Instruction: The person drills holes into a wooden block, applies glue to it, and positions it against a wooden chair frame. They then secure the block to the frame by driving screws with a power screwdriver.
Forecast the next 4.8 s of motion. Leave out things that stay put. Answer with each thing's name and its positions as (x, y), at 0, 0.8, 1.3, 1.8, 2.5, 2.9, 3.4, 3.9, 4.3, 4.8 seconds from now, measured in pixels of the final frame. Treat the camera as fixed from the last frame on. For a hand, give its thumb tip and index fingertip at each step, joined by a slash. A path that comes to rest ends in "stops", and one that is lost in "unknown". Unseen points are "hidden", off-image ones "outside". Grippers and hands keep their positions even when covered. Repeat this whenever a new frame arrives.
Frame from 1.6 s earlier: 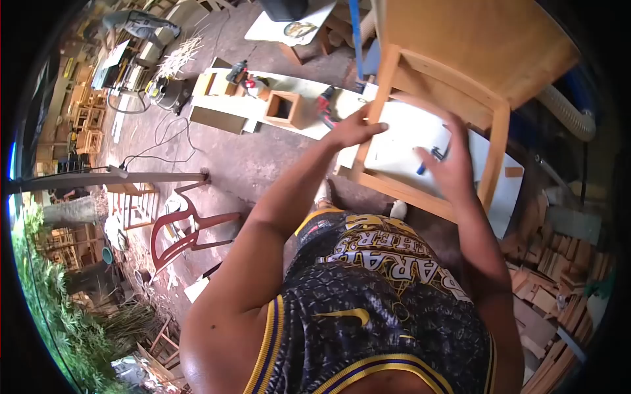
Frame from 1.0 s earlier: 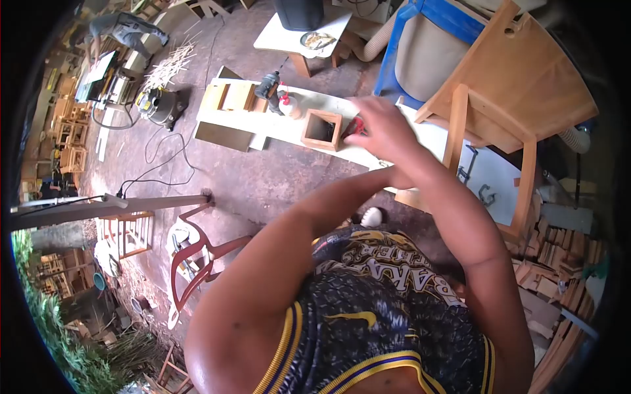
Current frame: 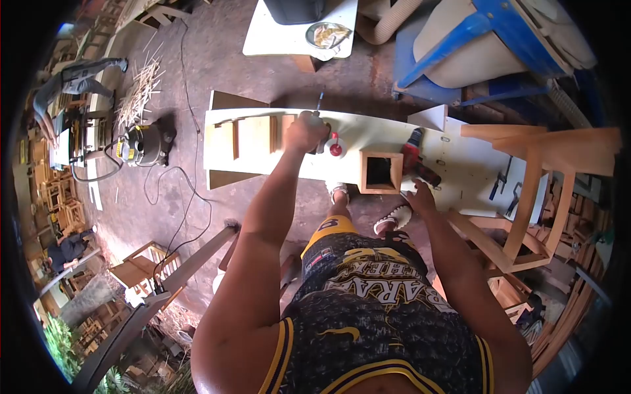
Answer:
grey and yellow power screwdriver: (315, 131) (184, 208) (174, 159) (183, 146) (192, 150) stops
red cordless drill: (416, 161) (416, 161) (416, 161) (416, 161) (416, 161) (416, 161) (416, 161) (416, 161) (409, 157) (388, 178)
small open wooden box: (381, 171) (381, 171) (381, 171) (381, 171) (369, 166) (375, 176) (466, 180) (479, 181) stops
white glue bottle with red cap: (336, 147) (336, 147) (336, 147) (336, 147) (336, 147) (336, 147) (403, 147) (468, 159) stops
left hand: (328, 129)/(308, 115) (184, 212)/(169, 199) (175, 158)/(169, 149) (182, 147)/(179, 138) (226, 134)/(223, 119) (337, 170)/(331, 136) (395, 163)/(401, 135) (461, 169)/(468, 150) (354, 144)/(355, 128) (295, 129)/(294, 112)
right hand: (408, 192)/(413, 180) (380, 157)/(379, 142) (281, 184)/(279, 175) (266, 126)/(288, 115) (364, 157)/(369, 155) (397, 177)/(401, 174) (468, 191)/(467, 193) (424, 199)/(433, 192) (420, 170)/(420, 156) (386, 191)/(387, 183)

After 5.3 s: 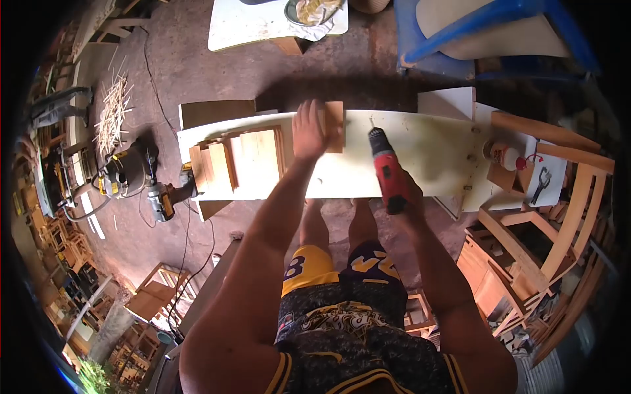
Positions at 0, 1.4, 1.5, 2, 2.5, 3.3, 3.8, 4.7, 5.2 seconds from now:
red cordless drill: (388, 174) (339, 142) (337, 139) (335, 142) (333, 140) (335, 138) (333, 136) (331, 131) (333, 158)
small rectangular wooden block: (334, 127) (335, 116) stops
left hand: (341, 131)/(314, 99) (336, 128)/(311, 113) (337, 129)/(312, 114) (338, 129)/(318, 114) stops
right hand: (384, 189)/(393, 170) (345, 153)/(356, 145) (343, 151)/(355, 142) (341, 154)/(354, 146) (341, 150)/(353, 143) (341, 150)/(352, 142) (340, 150)/(349, 138) (337, 145)/(346, 135) (338, 172)/(349, 160)

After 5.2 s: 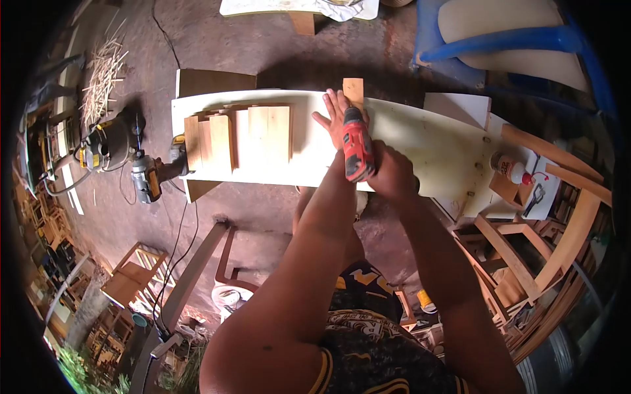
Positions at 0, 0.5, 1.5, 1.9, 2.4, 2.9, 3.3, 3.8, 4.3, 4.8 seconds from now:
red cordless drill: (357, 147) (428, 218) (403, 172) (399, 164) (381, 139) (380, 138) (379, 138) (381, 137) (382, 138) (379, 132)
small rectangular wooden block: (353, 99) (355, 106) (362, 124) (369, 116) (366, 105) (366, 102) stops
left hand: (362, 113)/(338, 94) (357, 98)/(360, 62) (348, 139)/(339, 137) (366, 152)/(378, 141) (387, 145)/(389, 127) (377, 145)/(379, 124) (365, 124)/(345, 101) unknown
right hand: (362, 163)/(373, 151) (422, 231)/(428, 218) (401, 191)/(409, 171) (400, 179)/(407, 161) (387, 154)/(392, 136) (386, 153)/(395, 141) (386, 152)/(394, 141) (389, 150)/(397, 142) (387, 152)/(395, 140) (383, 147)/(395, 137)

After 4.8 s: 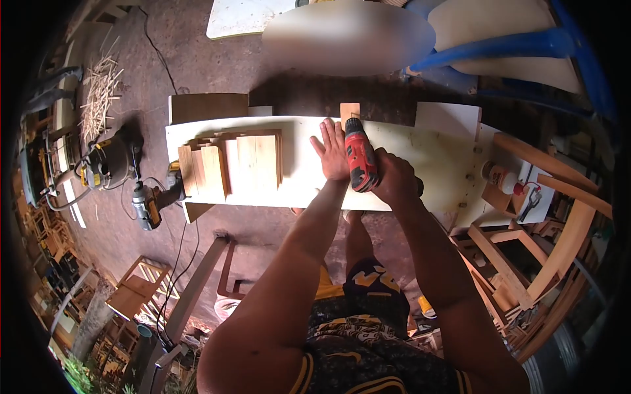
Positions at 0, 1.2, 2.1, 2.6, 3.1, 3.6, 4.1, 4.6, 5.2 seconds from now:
red cordless drill: (361, 158) (359, 144) (356, 155) (388, 185) (450, 193) (445, 188) stops
small rectangular wooden block: (349, 119) (348, 117) (347, 120) (349, 127) (385, 166) (367, 193) (405, 226) (346, 220) (304, 229)
left hand: (355, 144)/(335, 123) (352, 144)/(334, 124) (361, 136)/(335, 122) (359, 133)/(332, 119) (372, 158)/(396, 153) (380, 192)/(362, 187) (403, 237)/(401, 217) (346, 230)/(348, 223) (303, 233)/(305, 237)
right hand: (365, 172)/(377, 161) (368, 155)/(379, 150) (372, 165)/(376, 158) (387, 209)/(400, 185) (437, 205)/(436, 192) (443, 196)/(434, 187) (407, 225)/(420, 203) (343, 243)/(344, 234) (414, 253)/(413, 252)

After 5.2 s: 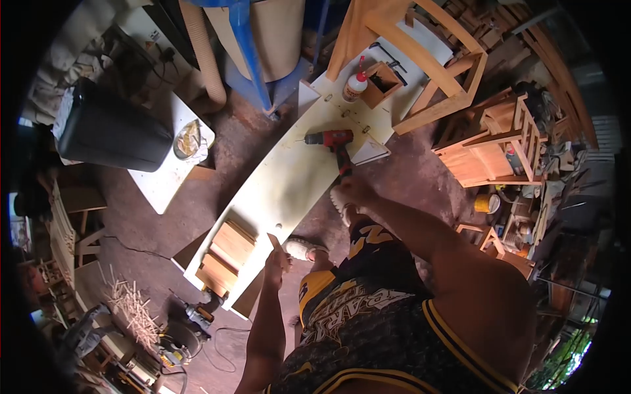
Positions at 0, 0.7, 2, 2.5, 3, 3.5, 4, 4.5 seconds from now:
white glue bottle with red cap: (355, 86) (355, 89) (552, 181) (558, 139) (557, 139) (541, 149) (495, 52) (465, 55)
small rectangular wooden block: (277, 247) (339, 194) (498, 239) (528, 200) (524, 209) (502, 230) (486, 144) (408, 127)
left hand: (277, 249)/(285, 251) (334, 196)/(345, 193) (501, 252)/(491, 231) (533, 210)/(521, 194) (529, 221)/(518, 200) (505, 251)/(493, 220) (488, 158)/(478, 132) (388, 141)/(395, 108)
right hand: (337, 190)/(341, 190) (359, 95)/(353, 94) (572, 179)/(548, 139) (578, 140)/(562, 110) (583, 147)/(567, 114) (580, 160)/(562, 120) (529, 43)/(500, 25) (515, 40)/(464, 18)

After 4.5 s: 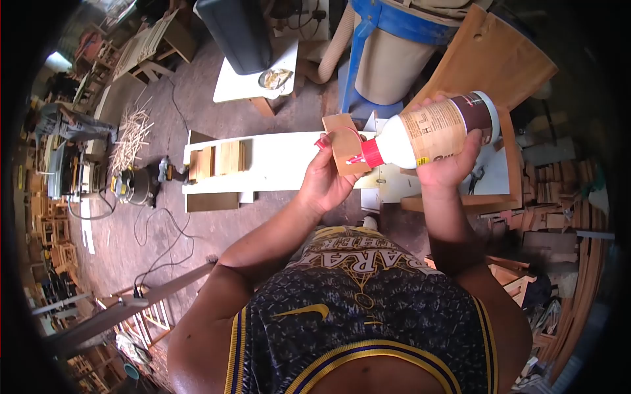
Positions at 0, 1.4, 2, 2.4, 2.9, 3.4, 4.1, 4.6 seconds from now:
white glue bottle with red cap: (434, 131) (444, 125) (380, 123) (350, 105) (308, 161) (308, 150) stops
small rectangular wooden block: (346, 145) (336, 131) (305, 142) (271, 156) (215, 177) (213, 168) (365, 138) (399, 161)
left hand: (320, 136)/(351, 130) (301, 120)/(341, 113) (280, 139)/(309, 127) (250, 155)/(277, 143) (207, 188)/(225, 174) (208, 183)/(222, 160) (359, 162)/(373, 139) (397, 182)/(405, 158)
right hand: (484, 135)/(445, 98) (496, 140)/(467, 93) (416, 109)/(391, 99) (375, 90)/(345, 87) (312, 169)/(314, 160) (248, 157)/(252, 158) (351, 159)/(373, 108) (406, 192)/(412, 134)

